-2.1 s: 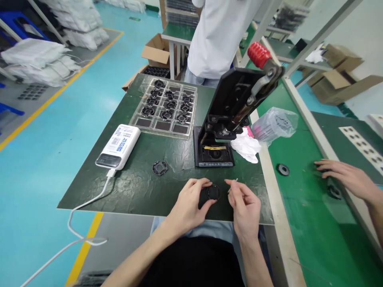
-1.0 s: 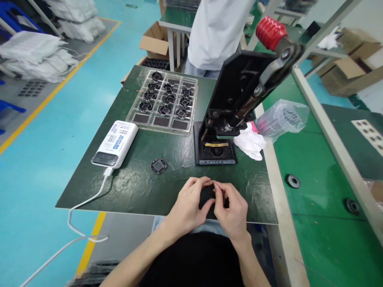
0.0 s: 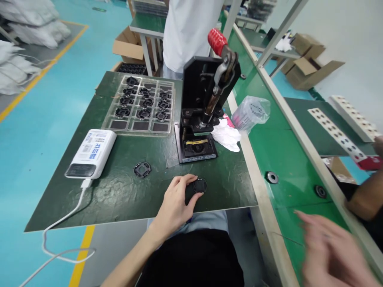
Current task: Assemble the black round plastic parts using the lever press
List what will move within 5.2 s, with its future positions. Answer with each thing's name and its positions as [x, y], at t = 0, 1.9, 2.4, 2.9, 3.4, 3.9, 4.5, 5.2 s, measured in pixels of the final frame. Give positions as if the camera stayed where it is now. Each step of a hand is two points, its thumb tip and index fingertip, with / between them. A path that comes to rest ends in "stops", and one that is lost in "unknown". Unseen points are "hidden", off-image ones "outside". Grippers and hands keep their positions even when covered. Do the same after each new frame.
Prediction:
black round plastic part: [197, 187] [199, 181] [197, 147] [197, 147] [197, 147] [197, 147] [197, 147] [199, 149]
black round plastic part: [272, 177] [272, 177] [295, 211] [260, 205] [194, 184] stops
press lever with red handle: [218, 42] [218, 42] [218, 42] [218, 42] [218, 42] outside outside [216, 43]
left hand: [198, 191]/[196, 179] [198, 186]/[194, 172] [199, 153]/[192, 141] [187, 162]/[187, 149] [188, 178]/[191, 165] [183, 170]/[188, 157] [183, 171]/[189, 155] [199, 191]/[195, 177]

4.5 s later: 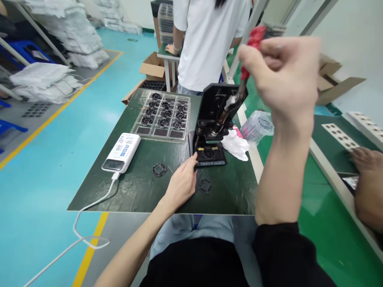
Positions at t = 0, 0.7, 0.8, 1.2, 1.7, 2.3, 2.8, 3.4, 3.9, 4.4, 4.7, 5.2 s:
black round plastic part: [208, 153] [211, 155] [210, 154] [218, 157] [328, 183] [306, 147] hidden hidden hidden hidden hidden hidden
press lever with red handle: [253, 46] [230, 75] stops
thin metal rod tool: hidden hidden hidden hidden hidden hidden [282, 214] [217, 147] [213, 150] [219, 158] [218, 182] [221, 181]
left hand: [195, 173]/[201, 159] [209, 193]/[206, 180] [207, 192]/[206, 178] [200, 191]/[197, 174] [213, 189]/[201, 173] [207, 192]/[213, 177] [210, 193]/[207, 176] [206, 197]/[205, 180] [205, 197]/[206, 181] [207, 197]/[205, 179] stops
right hand: [236, 53]/[235, 77] [204, 153]/[216, 155] [206, 154]/[215, 155] [212, 159]/[220, 157] [318, 187]/[335, 189] [308, 144]/[315, 145] [279, 208]/[262, 199] [209, 145]/[205, 148] [206, 147]/[203, 151] [211, 159]/[206, 161] [211, 182]/[209, 181] [209, 183]/[206, 185]

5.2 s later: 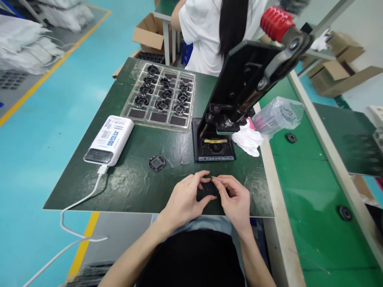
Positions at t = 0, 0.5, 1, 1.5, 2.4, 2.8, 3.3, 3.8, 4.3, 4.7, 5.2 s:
black round plastic part: [209, 188] [206, 190] [211, 188] [212, 189] [210, 189] [208, 188] [212, 187] [214, 179] [216, 146] stops
black round plastic part: [291, 138] [291, 138] [291, 138] [291, 138] [291, 138] [291, 138] [291, 138] [315, 176] outside [236, 193] [235, 193]
left hand: [210, 197]/[210, 175] [206, 195]/[208, 174] [211, 197]/[208, 178] [211, 198]/[208, 178] [210, 197]/[208, 177] [209, 195]/[207, 180] [211, 193]/[207, 179] [214, 185]/[204, 165] [217, 153]/[211, 137] [212, 155]/[206, 138] [211, 156]/[202, 134]
right hand: [216, 181]/[212, 183] [215, 182]/[209, 185] [235, 179]/[238, 168] [225, 182]/[223, 175] [217, 181]/[208, 179] [217, 181]/[205, 178] unknown

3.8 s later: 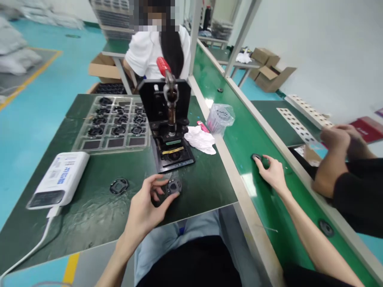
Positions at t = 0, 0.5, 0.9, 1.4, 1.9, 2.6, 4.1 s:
black round plastic part: [174, 187] [173, 156] stops
black round plastic part: [257, 158] [285, 194] [197, 192] [197, 192] [197, 192] [197, 192] hidden
press lever with red handle: [163, 67] [163, 67] [163, 67] [163, 67] [171, 54] [195, 90] [165, 65]
left hand: [175, 191]/[162, 177] [176, 162]/[166, 150] [171, 165]/[161, 152] [173, 166]/[157, 149] [173, 166]/[156, 149] [173, 166]/[156, 149] [196, 201]/[198, 189]
right hand: [253, 156]/[258, 158] [281, 203]/[282, 184] [197, 201]/[194, 188] [163, 35]/[177, 72] [141, 33]/[161, 38] [174, 92]/[169, 91] [169, 156]/[178, 156]

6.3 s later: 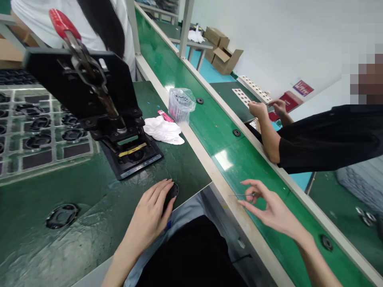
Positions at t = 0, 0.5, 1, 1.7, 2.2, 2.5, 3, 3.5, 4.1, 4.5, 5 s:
black round plastic part: [172, 191] [155, 198] [145, 202] [146, 204] [148, 203] [149, 201] [149, 201] [150, 201] [148, 202] [149, 201] [145, 201]
thin metal rod tool: [242, 195] [253, 190] [146, 151] [148, 154] [175, 178] [177, 181] [173, 181] [171, 183] [167, 187] [163, 187] [174, 195]
left hand: [174, 200]/[177, 184] [159, 204]/[159, 189] [151, 209]/[152, 193] [152, 209]/[152, 194] [152, 208]/[148, 191] [159, 205]/[145, 190] [158, 204]/[148, 189] [157, 204]/[148, 189] [156, 205]/[148, 189] [157, 204]/[149, 192] [155, 209]/[158, 201]
right hand: [241, 200]/[239, 186] [228, 185]/[226, 183] [130, 154]/[132, 158] [130, 154]/[129, 156] [158, 183]/[156, 179] [163, 188]/[163, 192] [159, 189]/[159, 194] [159, 190]/[160, 195] [156, 191]/[157, 197] [155, 189]/[158, 196] [182, 182]/[164, 175]

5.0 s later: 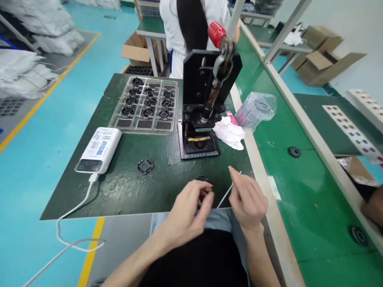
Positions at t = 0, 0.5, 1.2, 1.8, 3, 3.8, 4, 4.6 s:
black round plastic part: [202, 182] [202, 182] [201, 184] [200, 184] [197, 150] [199, 145] stops
black round plastic part: [294, 151] [294, 151] [294, 151] [294, 151] [295, 184] [224, 183] stops
press lever with red handle: [218, 35] [218, 35] [218, 35] [218, 35] [218, 35] [218, 35] [218, 35] outside
thin metal rod tool: [229, 191] [244, 200] [224, 184] [216, 183] hidden outside outside outside
left hand: [209, 193]/[212, 188] [226, 206]/[232, 212] [203, 192]/[201, 174] [202, 191]/[202, 175] [201, 157]/[194, 140] [199, 153]/[186, 136] [199, 153]/[185, 139] [200, 154]/[183, 142]
right hand: [238, 183]/[229, 169] [234, 204]/[231, 190] [219, 182]/[213, 183] [211, 181]/[206, 185] [292, 187]/[296, 182] outside/[299, 10] outside/[251, 41] outside/[237, 21]

